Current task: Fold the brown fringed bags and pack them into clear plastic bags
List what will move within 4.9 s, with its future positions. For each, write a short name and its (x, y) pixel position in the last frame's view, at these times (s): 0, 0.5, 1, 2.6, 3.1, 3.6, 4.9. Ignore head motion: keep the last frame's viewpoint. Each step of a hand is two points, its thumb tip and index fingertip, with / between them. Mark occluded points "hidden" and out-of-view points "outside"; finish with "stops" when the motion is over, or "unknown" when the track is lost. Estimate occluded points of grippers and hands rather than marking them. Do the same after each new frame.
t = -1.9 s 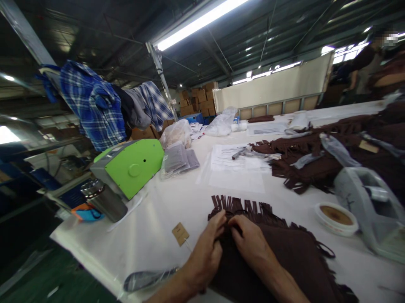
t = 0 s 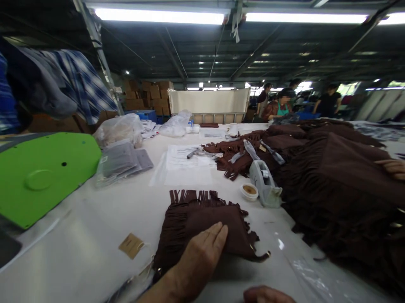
brown fringed bag: (204, 233) (198, 241) (193, 239) (196, 246) (197, 236) (197, 226) (195, 223)
left hand: (215, 248)/(231, 231) (199, 261)/(220, 236) (212, 247)/(215, 219) (181, 259)/(180, 228) unknown

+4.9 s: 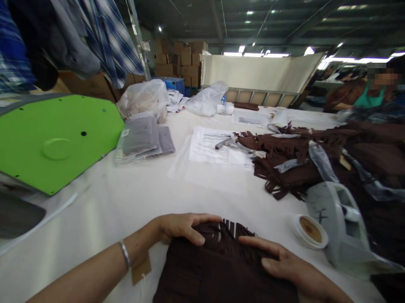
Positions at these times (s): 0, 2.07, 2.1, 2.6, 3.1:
brown fringed bag: (225, 271) outside outside outside outside
left hand: (204, 248)/(222, 221) outside/(116, 280) outside/(116, 279) (143, 278)/(154, 254) (115, 262)/(134, 235)
right hand: (265, 263)/(240, 241) outside outside outside outside

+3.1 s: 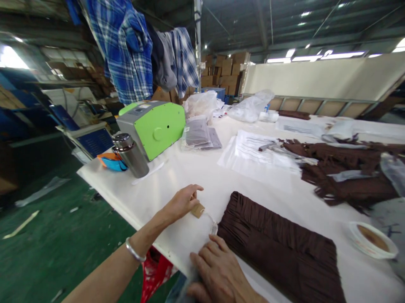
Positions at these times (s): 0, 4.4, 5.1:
brown fringed bag: (278, 248) (267, 222) (265, 221)
left hand: (194, 202)/(203, 191) (259, 200)/(258, 190) outside

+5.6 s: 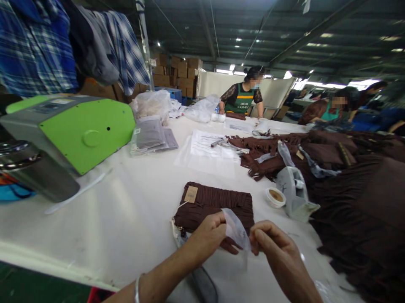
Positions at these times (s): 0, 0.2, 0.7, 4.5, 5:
small translucent wrapping sheet: (237, 231) (237, 223) (233, 230) hidden (212, 210)
clear printed plastic bag: hidden hidden hidden (198, 154) (220, 176)
left hand: (240, 226)/(242, 233) (232, 214)/(237, 225) (237, 217)/(240, 228) (215, 172)/(220, 162) (193, 167)/(197, 169)
right hand: (254, 232)/(251, 239) (241, 237)/(242, 247) (247, 229)/(240, 204) unknown

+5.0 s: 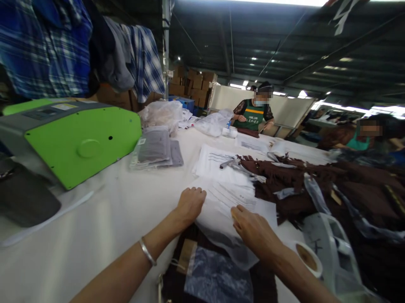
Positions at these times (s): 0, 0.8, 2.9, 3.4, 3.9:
brown fringed bag: (218, 274) (218, 274) (214, 282) (218, 289) (226, 270)
small translucent wrapping sheet: (218, 276) (218, 276) hidden (211, 298) (226, 259)
clear printed plastic bag: (231, 217) (237, 208) (231, 252) (230, 263) (228, 263)
left hand: (198, 198)/(202, 200) (201, 191)/(196, 190) (153, 280)/(153, 273) (155, 290)/(161, 293) (156, 296)/outside
right hand: (241, 221)/(236, 222) (282, 228)/(289, 224) unknown

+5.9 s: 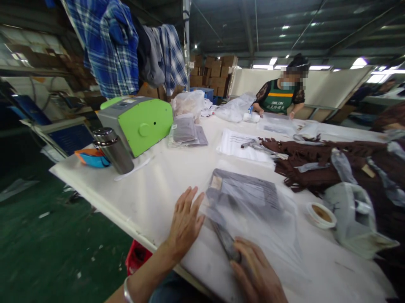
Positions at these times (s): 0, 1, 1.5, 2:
brown fringed bag: (246, 200) (243, 187) (241, 187) (239, 187)
clear printed plastic bag: (252, 215) (248, 197) (241, 194) (238, 198)
left hand: (199, 214)/(205, 200) (206, 204)/(204, 210) (198, 200)/(197, 206) (194, 201)/(191, 208)
right hand: (236, 265)/(233, 250) (224, 195)/(216, 184) unknown

